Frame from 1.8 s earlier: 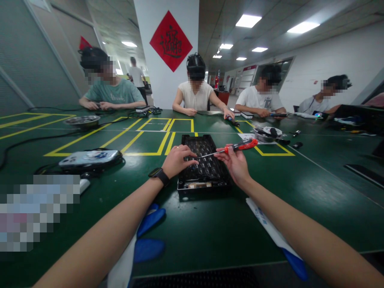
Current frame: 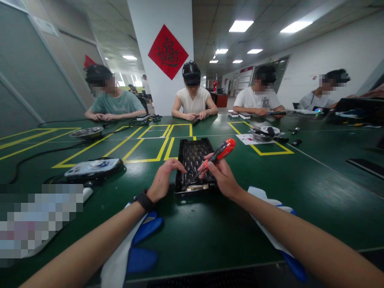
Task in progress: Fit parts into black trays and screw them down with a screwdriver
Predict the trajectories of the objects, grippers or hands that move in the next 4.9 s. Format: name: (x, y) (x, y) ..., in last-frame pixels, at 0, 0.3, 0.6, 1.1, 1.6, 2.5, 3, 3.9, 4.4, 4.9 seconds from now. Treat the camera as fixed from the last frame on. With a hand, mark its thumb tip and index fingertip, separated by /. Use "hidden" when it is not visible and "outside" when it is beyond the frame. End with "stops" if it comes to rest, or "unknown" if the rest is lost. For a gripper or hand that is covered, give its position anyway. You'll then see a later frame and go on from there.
red and black screwdriver: (214, 158) (212, 158) (210, 158) (212, 158) (214, 158) (212, 160) (205, 159) stops
left hand: (169, 160)/(186, 171) (166, 166)/(182, 178) (172, 172)/(183, 184) (177, 174)/(186, 188) (178, 172)/(187, 182) (186, 180)/(187, 179) (186, 179)/(188, 179) (187, 181)/(188, 181) stops

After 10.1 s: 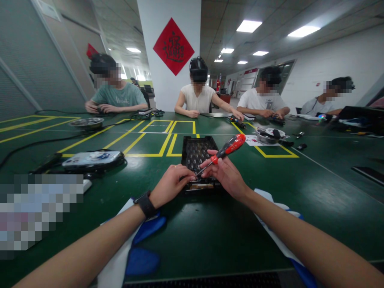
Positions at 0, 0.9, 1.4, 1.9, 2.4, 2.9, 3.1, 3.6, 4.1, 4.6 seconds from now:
left hand: (195, 178)/(196, 180) (181, 162)/(182, 162) (183, 168)/(182, 163) (183, 168)/(182, 163) (183, 168)/(182, 164) (183, 168)/(182, 164) (182, 168)/(183, 163) (184, 168)/(185, 165) (187, 170)/(186, 171) (187, 171)/(187, 169)
right hand: (219, 160)/(211, 152) (230, 148)/(228, 149) (231, 155)/(235, 151) (229, 156)/(231, 148) (230, 155)/(230, 146) (229, 156)/(228, 148) (230, 154)/(231, 147) (242, 148)/(239, 147) (238, 149)/(235, 147) (237, 149)/(234, 148)

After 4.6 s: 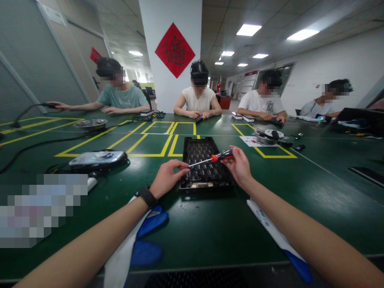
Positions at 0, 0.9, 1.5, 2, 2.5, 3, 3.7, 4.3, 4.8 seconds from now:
red and black screwdriver: (215, 158) (221, 154) (225, 152) (221, 154) (224, 150) (221, 152) stops
right hand: (235, 149)/(233, 148) (229, 151)/(233, 148) (228, 149)/(229, 149) (224, 153)/(225, 149) (232, 147)/(230, 147) (228, 149)/(227, 149) (228, 150)/(226, 147) (229, 149)/(227, 146) (220, 157)/(217, 147)

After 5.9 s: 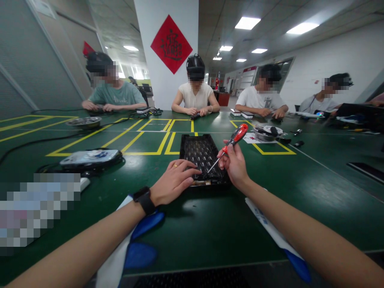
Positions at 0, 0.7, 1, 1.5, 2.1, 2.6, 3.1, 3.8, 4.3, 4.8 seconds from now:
left hand: (193, 178)/(202, 174) (193, 180)/(203, 177) (190, 175)/(201, 172) (186, 151)/(187, 150) (208, 162)/(206, 162) (209, 167)/(209, 168) (209, 167)/(208, 166) (208, 166)/(211, 165) (210, 168)/(210, 168) (211, 170)/(208, 169)
right hand: (231, 146)/(226, 143) (229, 146)/(225, 143) (232, 146)/(228, 143) (233, 146)/(230, 142) (233, 146)/(230, 140) (226, 148)/(221, 140) (227, 148)/(223, 140) (227, 148)/(221, 142) (227, 148)/(219, 142) (223, 150)/(221, 145)

